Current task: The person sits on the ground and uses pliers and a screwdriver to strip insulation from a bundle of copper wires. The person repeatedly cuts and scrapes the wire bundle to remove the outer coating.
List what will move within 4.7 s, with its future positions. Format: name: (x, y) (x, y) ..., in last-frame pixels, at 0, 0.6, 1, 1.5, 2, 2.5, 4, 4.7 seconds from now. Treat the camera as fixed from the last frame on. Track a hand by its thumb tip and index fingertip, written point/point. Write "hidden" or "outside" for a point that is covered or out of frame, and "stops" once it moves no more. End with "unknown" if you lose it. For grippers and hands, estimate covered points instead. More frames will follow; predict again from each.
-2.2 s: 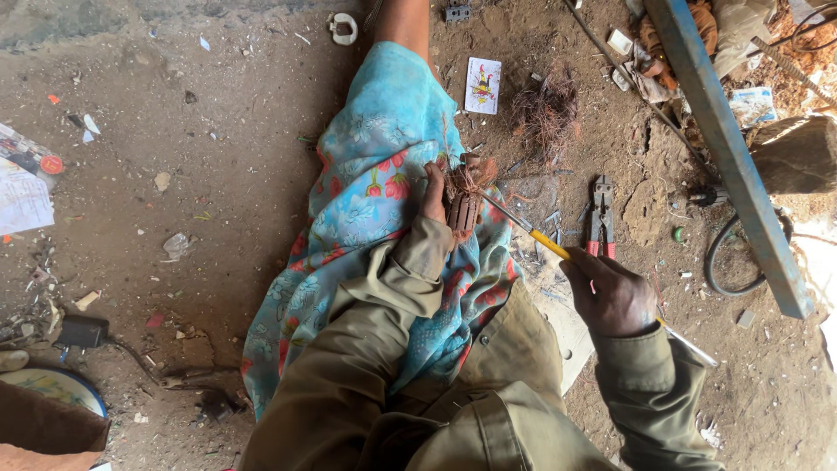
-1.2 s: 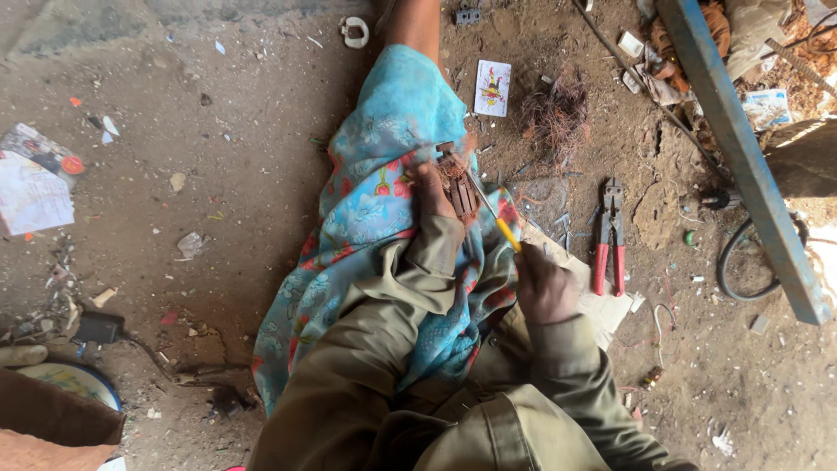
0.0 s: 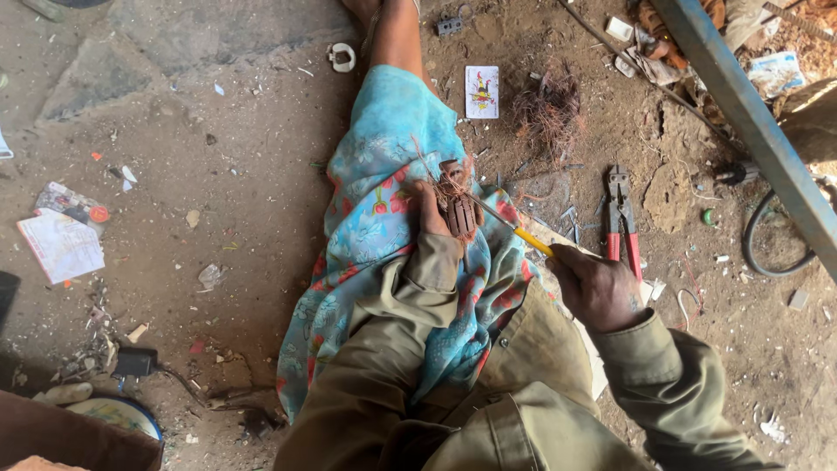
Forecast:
motor armature with copper wires: (459, 207) (445, 191) (445, 190) (444, 199) (453, 194) (433, 200) (449, 203) (461, 213)
long yellow-handled screwdriver: (582, 275) (545, 274) (544, 273) (565, 279) (529, 267) (577, 201) (568, 280) (555, 257)
left hand: (406, 188)/(447, 179) (409, 182)/(437, 166) (400, 180)/(427, 161) (404, 183)/(432, 164) (415, 186)/(438, 172) (391, 192)/(424, 165) (418, 179)/(451, 172) (423, 184)/(461, 181)
right hand: (550, 262)/(553, 249) (519, 255)/(520, 244) (519, 259)/(525, 247) (535, 264)/(538, 259) (510, 250)/(512, 254) (572, 178)/(564, 190) (543, 268)/(547, 258) (534, 243)/(540, 248)

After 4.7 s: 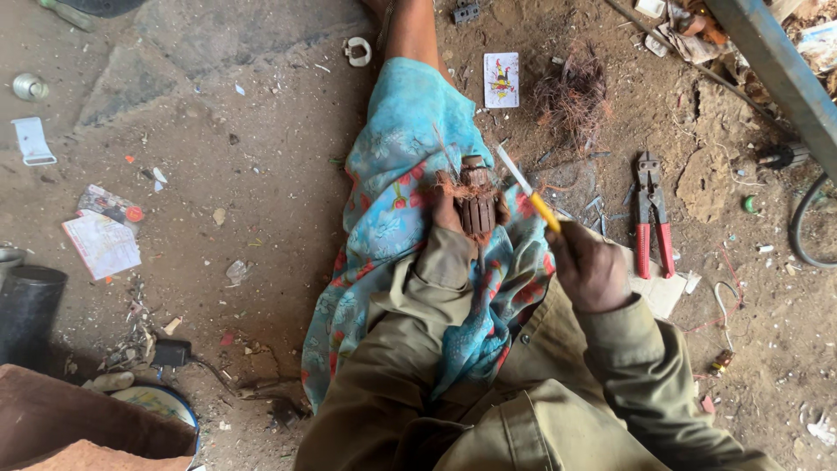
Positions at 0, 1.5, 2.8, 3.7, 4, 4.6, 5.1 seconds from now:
motor armature with copper wires: (477, 203) (483, 206) (501, 209) (502, 204) (507, 196) (499, 207) (478, 199)
long yellow-handled screwdriver: (573, 249) (556, 231) (543, 221) (539, 218) (537, 222) (539, 214) (574, 262)
left hand: (437, 174)/(477, 169) (449, 174)/(484, 182) (489, 213)/(487, 189) (496, 204)/(506, 210) (514, 218)/(519, 198) (485, 194)/(497, 177) (458, 178)/(485, 177)
right hand: (550, 235)/(557, 239) (533, 210)/(533, 211) (520, 193)/(521, 192) (504, 205)/(514, 187) (514, 202)/(521, 197) (515, 195)/(516, 192) (535, 247)/(550, 244)

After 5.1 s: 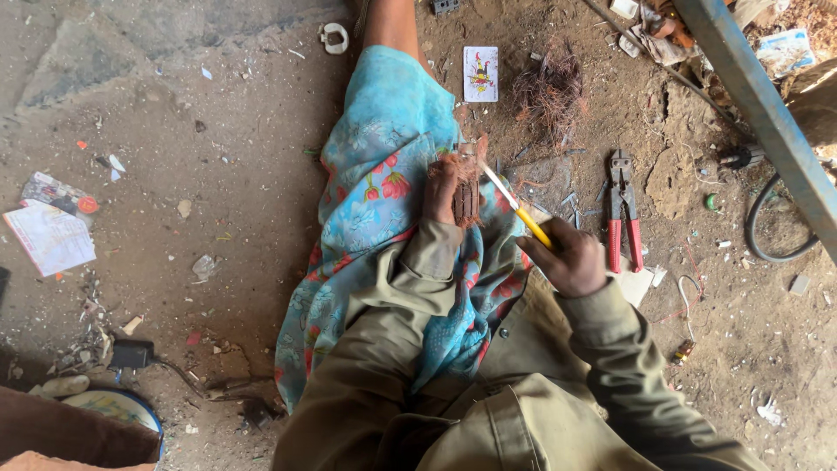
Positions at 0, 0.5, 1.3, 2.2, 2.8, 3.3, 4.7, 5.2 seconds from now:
motor armature with copper wires: (466, 191) (471, 192) (465, 194) (472, 206) (479, 211) (479, 206) (460, 192) (462, 190)
long yellow-handled screwdriver: (560, 255) (518, 214) (552, 229) (651, 229) (543, 250) (527, 227) (506, 235) (511, 229)
left hand: (447, 170)/(472, 170) (480, 204)/(472, 181) (443, 180)/(451, 171) (452, 182)/(454, 166) (449, 175)/(486, 193) (460, 195)/(452, 174) (424, 169)/(466, 178) (428, 170)/(460, 166)
right hand: (522, 241)/(537, 237) (489, 198)/(494, 197) (531, 207)/(523, 213) (578, 224)/(595, 221) (537, 222)/(525, 236) (493, 218)/(500, 207) (474, 224)/(484, 213) (489, 218)/(486, 218)

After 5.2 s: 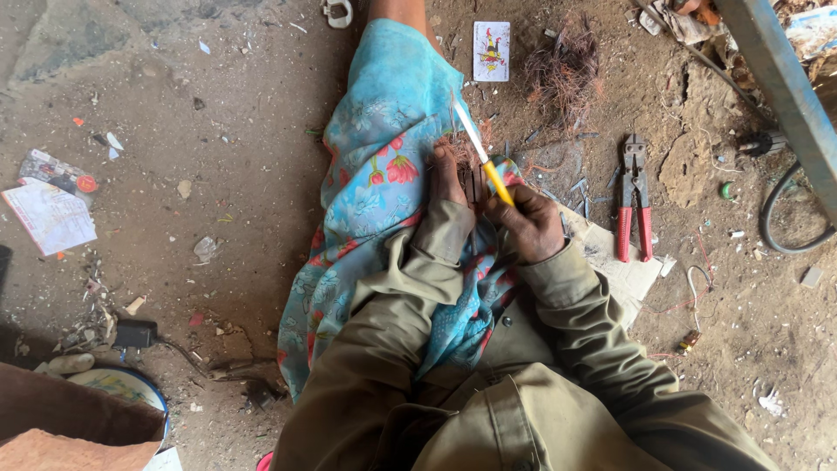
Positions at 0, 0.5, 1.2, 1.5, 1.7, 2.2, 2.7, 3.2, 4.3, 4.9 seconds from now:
motor armature with copper wires: (468, 175) (464, 175) (474, 178) (474, 179) (480, 183) (479, 180) (460, 170) (458, 167) (448, 179) (454, 180)
long yellow-handled screwdriver: (518, 217) (541, 217) (541, 196) (519, 203) (541, 187) (531, 181) (615, 150) (622, 177) (591, 266) (577, 245)
left hand: (434, 153)/(466, 149) (427, 153)/(452, 143) (452, 158)/(445, 142) (450, 158)/(456, 150) (466, 173)/(454, 144) (455, 159)/(457, 150) (419, 141)/(466, 148) (458, 149)/(469, 144) (410, 141)/(468, 151) (415, 144)/(470, 130)
right hand: (496, 206)/(493, 204) (503, 208)/(505, 199) (514, 184)/(510, 185) (501, 196)/(494, 201) (530, 173)/(523, 187) (515, 170)/(505, 165) (606, 135)/(600, 130) (612, 151)/(599, 150) (559, 257)/(559, 237) (558, 224)/(558, 206)

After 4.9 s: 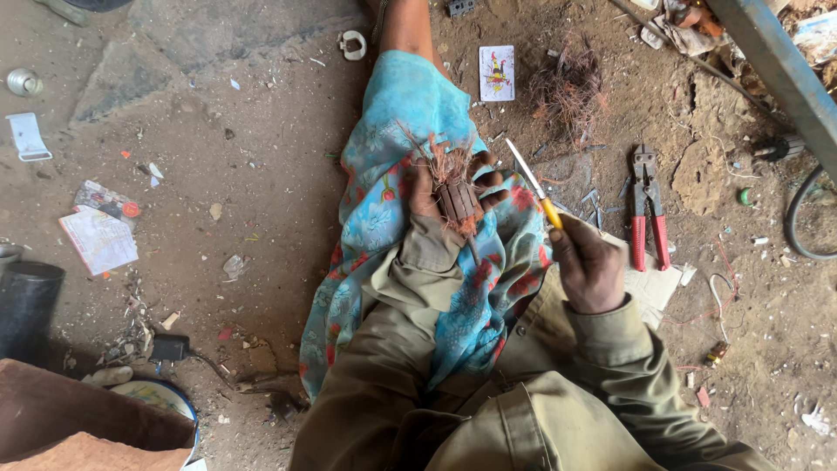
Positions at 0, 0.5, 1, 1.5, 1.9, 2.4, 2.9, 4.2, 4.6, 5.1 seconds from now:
motor armature with copper wires: (455, 195) (474, 207) (497, 209) (487, 214) (488, 209) (483, 199) (472, 189) (449, 174) (447, 186) (464, 196)
long yellow-handled screwdriver: (575, 253) (528, 231) (547, 221) (548, 228) (537, 210) (625, 177) (582, 277) (591, 290) (581, 284) (668, 235)
left hand: (417, 163)/(468, 148) (448, 169)/(480, 161) (478, 177)/(494, 170) (485, 181)/(487, 184) (486, 179)/(489, 182) (480, 179)/(482, 180) (455, 165)/(475, 158) (452, 151)/(437, 131) (430, 161)/(443, 136) (447, 182)/(457, 151)
right hand: (555, 232)/(556, 216) (494, 216)/(506, 215) (534, 202)/(528, 213) (511, 211)/(517, 206) (514, 193)/(523, 184) (596, 146)/(603, 161) (550, 263)/(554, 252) (553, 274)/(546, 250) (550, 271)/(538, 244) (615, 233)/(598, 217)

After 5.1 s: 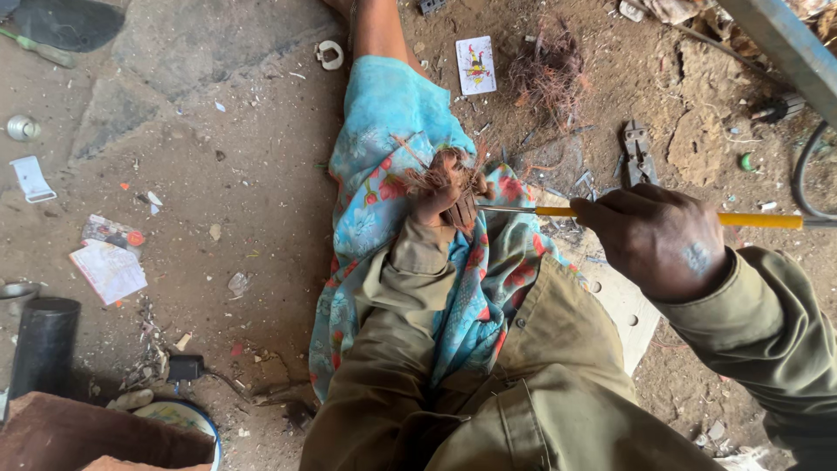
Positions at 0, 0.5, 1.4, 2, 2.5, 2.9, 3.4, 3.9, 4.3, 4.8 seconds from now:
motor armature with copper wires: (452, 196) (445, 197) (418, 200) (420, 204) (429, 212) (430, 204) (413, 206) stops
long yellow-handled screwdriver: (654, 216) (641, 216) (601, 247) (607, 259) (628, 248) (611, 249) (610, 266) (600, 274) (595, 281) (585, 273)
left hand: (433, 185)/(442, 153) (454, 187)/(455, 172) (392, 178)/(416, 177) (400, 184)/(424, 175) (414, 184)/(441, 169) (426, 183)/(444, 166) (386, 185)/(415, 186) (380, 189)/(412, 188) (382, 191)/(413, 190) (404, 186)/(421, 185)
right hand: (599, 219)/(580, 205) (565, 212)/(570, 214) (548, 236)/(535, 225) (550, 250)/(542, 239) (568, 248)/(542, 235) (554, 239)/(549, 238) (555, 259)/(544, 253) (549, 269)/(531, 247) (547, 271)/(529, 257) (528, 259)/(532, 238)

